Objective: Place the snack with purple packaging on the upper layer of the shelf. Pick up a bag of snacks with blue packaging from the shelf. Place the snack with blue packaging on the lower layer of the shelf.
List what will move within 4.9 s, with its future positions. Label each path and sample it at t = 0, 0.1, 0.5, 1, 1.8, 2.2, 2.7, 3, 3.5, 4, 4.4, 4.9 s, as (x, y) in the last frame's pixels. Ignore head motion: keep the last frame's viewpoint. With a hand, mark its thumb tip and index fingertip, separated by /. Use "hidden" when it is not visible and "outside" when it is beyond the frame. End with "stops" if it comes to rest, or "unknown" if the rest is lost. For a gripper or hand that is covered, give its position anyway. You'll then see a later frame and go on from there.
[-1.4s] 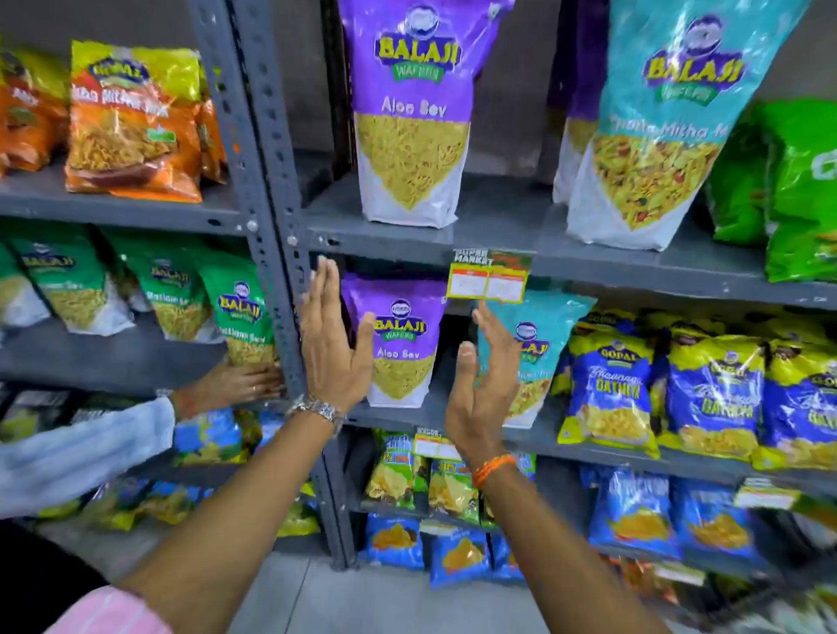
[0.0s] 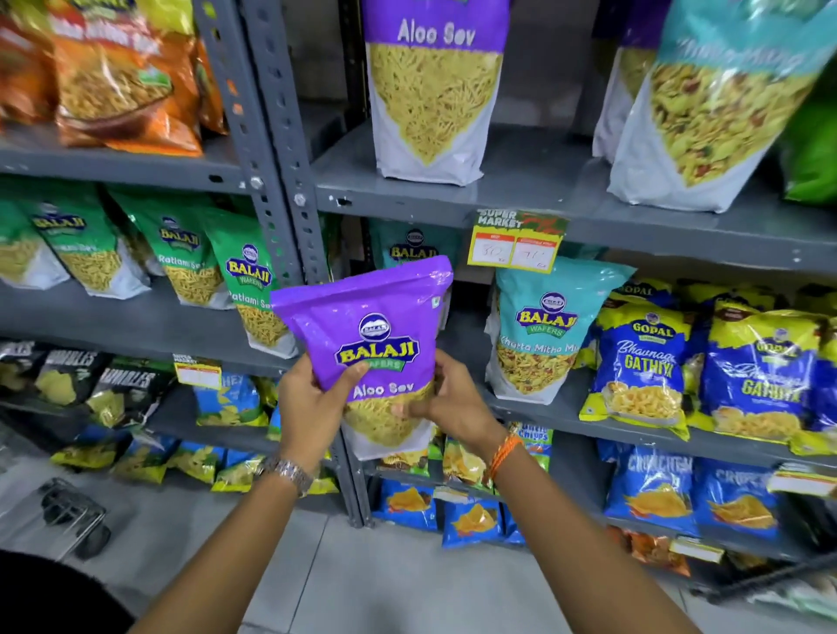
purple Balaji Aloo Sev bag: (377, 362) (370, 350) (447, 167) (569, 14) stops
teal Balaji Khatta Mitha bag: (713, 85) (713, 85) (713, 85) (713, 85) (713, 85) (736, 38) (784, 27) (691, 62) (410, 313) (408, 318) (412, 305) (411, 295)
left hand: (365, 365)/(351, 352) (355, 362)/(340, 347) (440, 162)/(409, 155) outside/(537, 16) (603, 33)/(577, 10) (715, 158)/(644, 86) (731, 187)/(670, 104) (638, 251)/(567, 149) (426, 384)/(367, 321) (410, 379)/(376, 341) (405, 365)/(379, 329) (430, 353)/(396, 305)
right hand: (396, 415)/(405, 365) (395, 415)/(404, 357) (485, 266)/(506, 188) (586, 90)/(596, 43) (798, 39)/(788, 24) (778, 54)/(774, 47) (822, 64)/outside (726, 132)/(741, 89) (433, 342)/(444, 312) (418, 341)/(428, 322) (418, 329)/(429, 310) (466, 344)/(485, 327)

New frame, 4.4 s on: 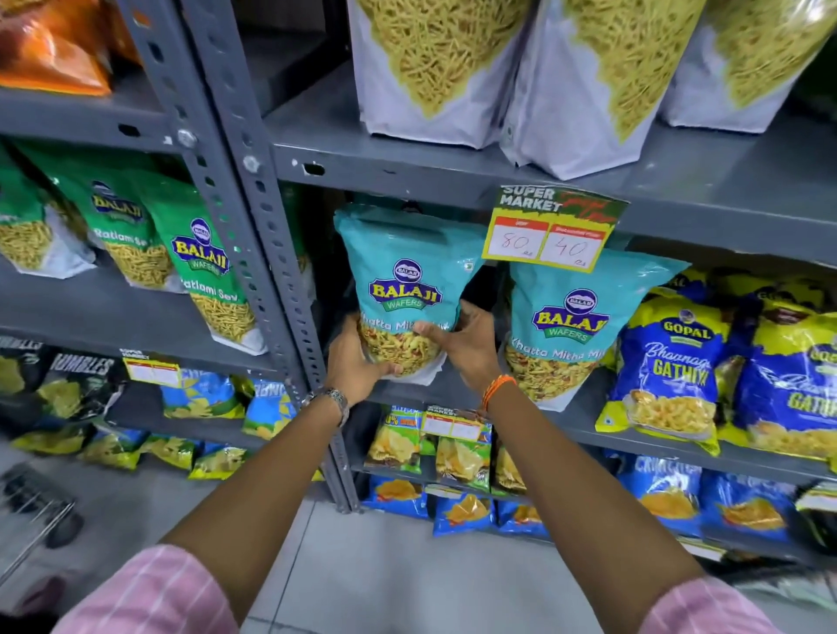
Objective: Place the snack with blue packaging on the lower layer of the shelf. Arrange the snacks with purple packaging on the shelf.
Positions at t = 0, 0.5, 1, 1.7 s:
purple Balaji Aloo Sev bag: (608, 59) (608, 59) (608, 59) outside
left hand: (396, 370)/(366, 325) (428, 373)/(385, 312) (608, 122)/(510, 21) (726, 112)/(697, 20)
right hand: (413, 330)/(426, 306) (476, 365)/(501, 344) (653, 73)/(690, 21) (789, 80)/(836, 20)

